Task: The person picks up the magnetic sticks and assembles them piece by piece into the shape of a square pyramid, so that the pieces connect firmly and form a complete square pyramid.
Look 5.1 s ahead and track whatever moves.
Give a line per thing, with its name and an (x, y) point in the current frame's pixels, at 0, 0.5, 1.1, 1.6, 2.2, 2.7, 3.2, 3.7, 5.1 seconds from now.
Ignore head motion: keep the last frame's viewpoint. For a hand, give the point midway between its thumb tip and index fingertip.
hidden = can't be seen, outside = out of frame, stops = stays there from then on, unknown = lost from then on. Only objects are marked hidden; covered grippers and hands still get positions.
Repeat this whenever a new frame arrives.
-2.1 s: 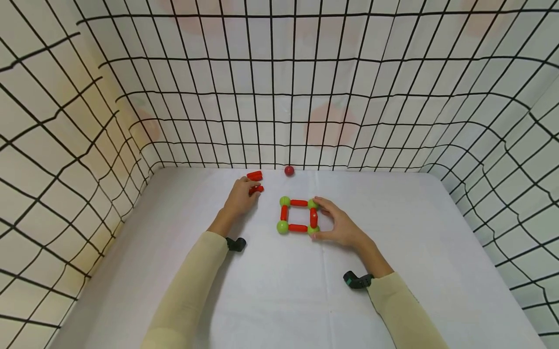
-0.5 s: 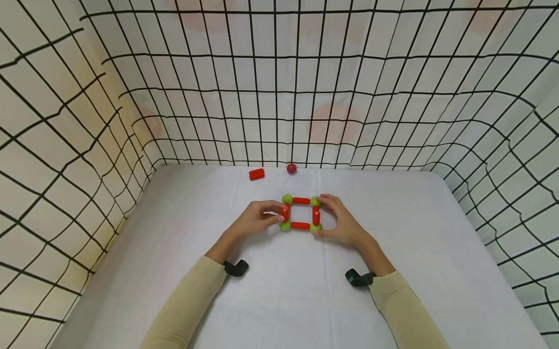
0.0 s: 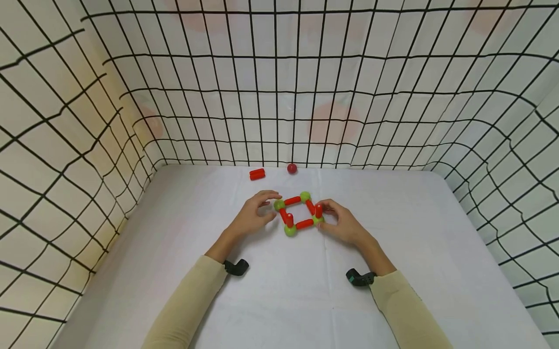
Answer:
red magnetic stick: (290, 220) (306, 223) (318, 219) (318, 220) (318, 220) (318, 220) (318, 220) (318, 220) (322, 203)
red magnetic stick: (258, 176) (258, 176) (258, 176) (258, 176) (258, 177) (256, 185) (268, 190) (285, 211) (304, 221)
left hand: (283, 206) (287, 218) (290, 219) (275, 190) (265, 180) (263, 186) (275, 192) (288, 210) (284, 214)

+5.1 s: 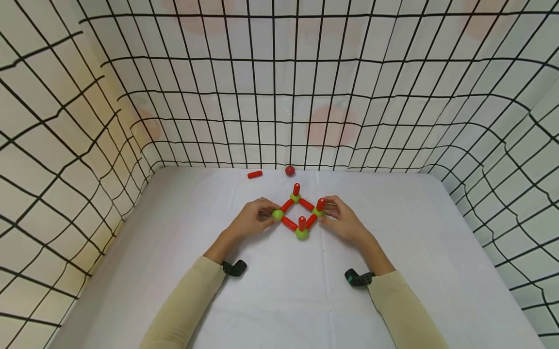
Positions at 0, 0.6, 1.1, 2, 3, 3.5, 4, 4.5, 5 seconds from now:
red magnetic stick: (302, 223) (316, 220) (315, 222) (315, 222) (315, 222) (315, 222) (315, 222) (313, 218) (308, 213)
red magnetic stick: (255, 174) (255, 174) (255, 174) (255, 174) (267, 188) (284, 213) (286, 217) (288, 214) (293, 211)
left hand: (282, 216) (288, 226) (284, 214) (264, 174) (274, 191) (288, 212) (289, 216) (292, 214) (297, 213)

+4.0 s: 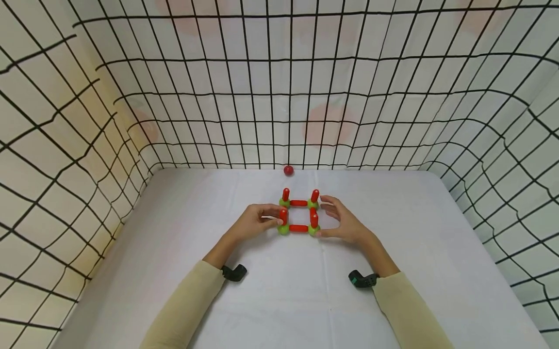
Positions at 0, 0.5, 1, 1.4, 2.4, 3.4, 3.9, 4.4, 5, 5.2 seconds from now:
red magnetic stick: (314, 221) (311, 217) stops
left hand: (288, 216) (290, 214) (295, 213) (296, 213) (288, 202) (295, 209) (296, 210) (289, 193) (292, 176) (293, 174)
right hand: (320, 215) (314, 217) (310, 214) (309, 214) (318, 205) (310, 209) (310, 210) (313, 216) stops

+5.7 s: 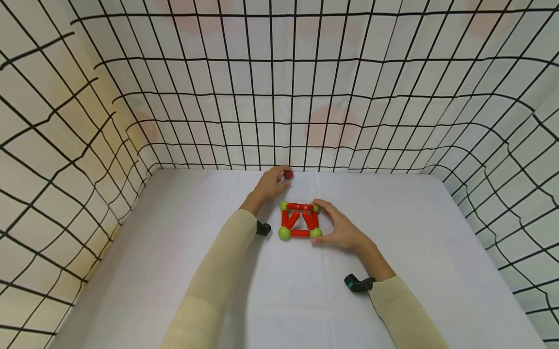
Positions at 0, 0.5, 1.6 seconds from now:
dark red magnetic ball: (288, 174) (284, 179) (302, 206)
left hand: (295, 176) (291, 178) (307, 206)

